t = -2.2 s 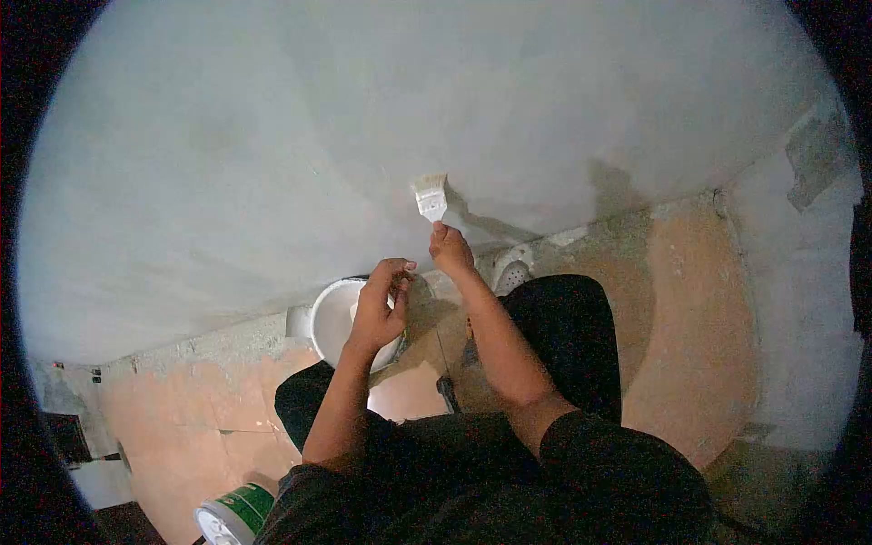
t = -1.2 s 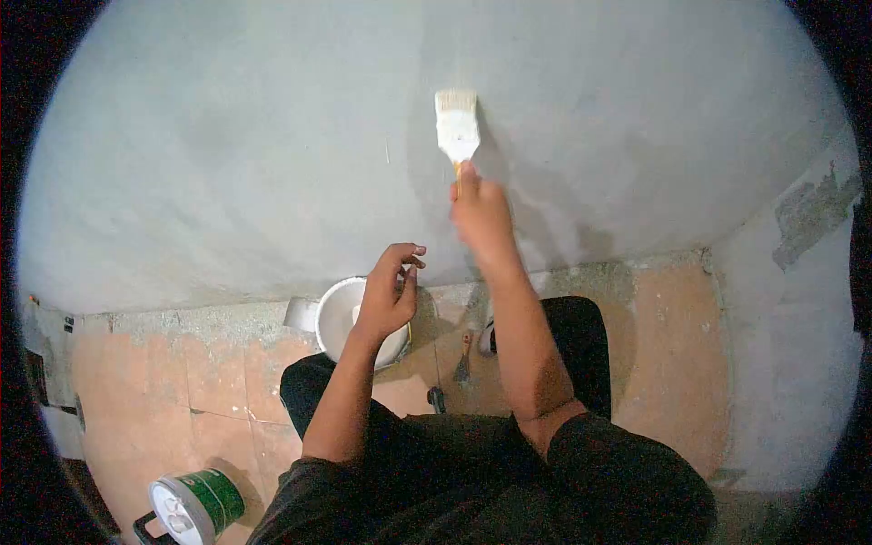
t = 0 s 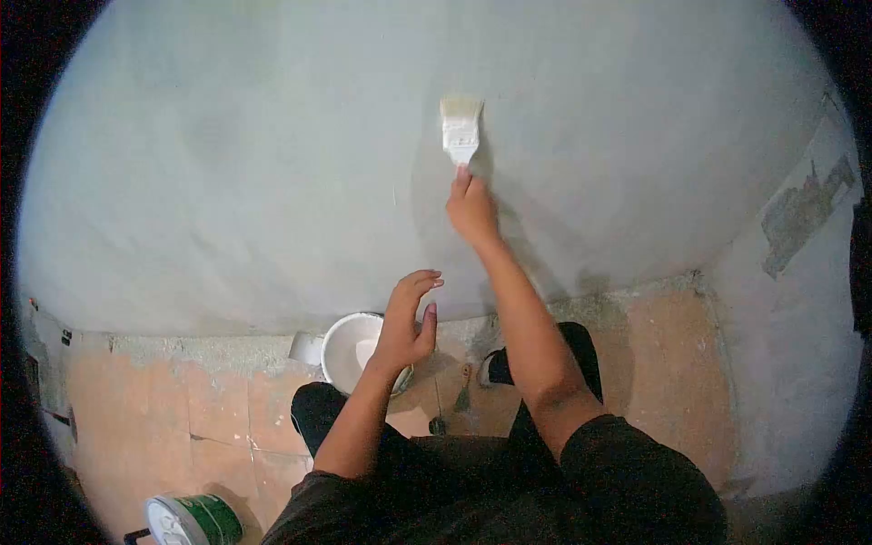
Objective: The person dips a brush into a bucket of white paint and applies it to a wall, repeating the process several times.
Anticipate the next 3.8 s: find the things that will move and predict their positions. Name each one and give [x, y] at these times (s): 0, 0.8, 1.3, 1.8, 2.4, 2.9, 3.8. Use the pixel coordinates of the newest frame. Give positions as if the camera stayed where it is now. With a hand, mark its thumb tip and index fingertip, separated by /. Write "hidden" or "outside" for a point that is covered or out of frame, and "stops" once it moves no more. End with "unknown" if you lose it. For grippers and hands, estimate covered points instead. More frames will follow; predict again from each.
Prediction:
paintbrush with yellow handle: [462, 142] [447, 96] [445, 119] [450, 224] [434, 166] [430, 254] [442, 207]
left hand: [430, 307]/[439, 283] [430, 316]/[438, 292] [431, 322]/[420, 276] [428, 320]/[418, 273] [411, 308]/[396, 267] [397, 297]/[380, 259] [384, 293]/[373, 258]
right hand: [460, 169]/[458, 188] [464, 95]/[452, 109] [446, 147]/[447, 172] [454, 234]/[451, 251] [434, 192]/[435, 206] [424, 279]/[430, 285] [442, 228]/[443, 243]

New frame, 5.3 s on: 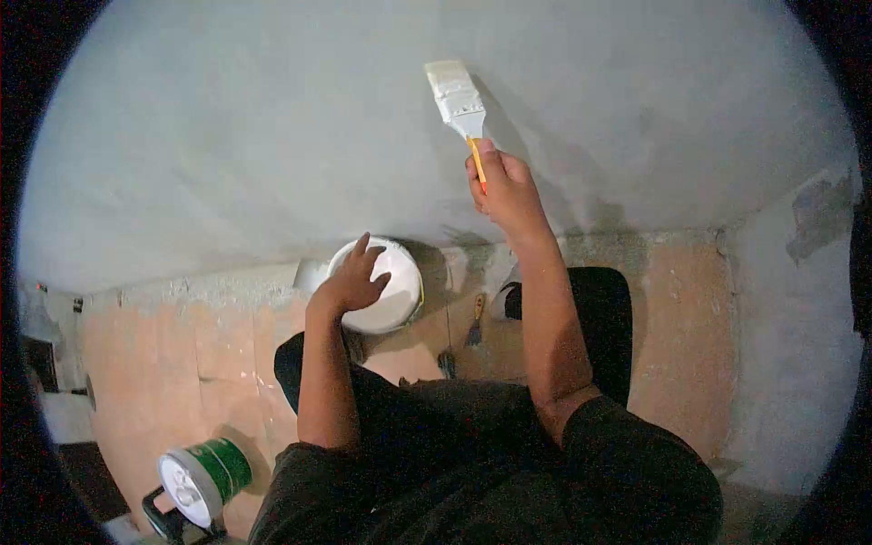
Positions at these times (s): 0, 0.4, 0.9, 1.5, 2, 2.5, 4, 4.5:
paintbrush with yellow handle: [466, 117] [398, 265] [382, 284] [380, 288] [376, 289] [394, 298] [410, 288] [408, 284]
left hand: [386, 277]/[380, 249] [332, 299]/[320, 280] [314, 303]/[306, 287] [307, 293]/[298, 280] [307, 291]/[298, 277] [321, 287]/[312, 274] [351, 293]/[338, 271] [351, 291]/[339, 274]
right hand: [483, 141]/[472, 178] [412, 276]/[419, 278] [389, 285]/[390, 280] [383, 283]/[388, 280] [383, 287]/[383, 286] [392, 300]/[393, 305] [429, 310]/[431, 299] [430, 299]/[430, 292]

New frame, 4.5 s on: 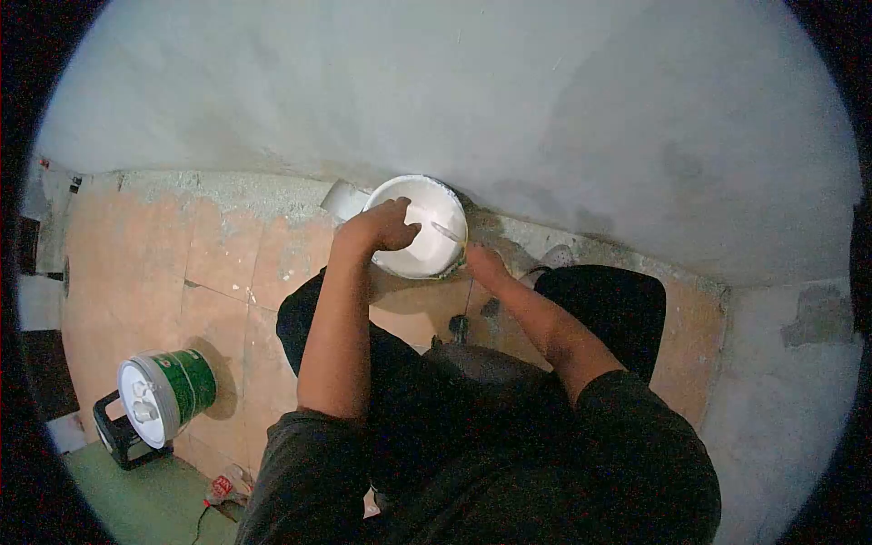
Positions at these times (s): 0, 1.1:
paintbrush with yellow handle: [452, 237] [462, 217]
left hand: [416, 225]/[402, 203] [397, 228]/[399, 218]

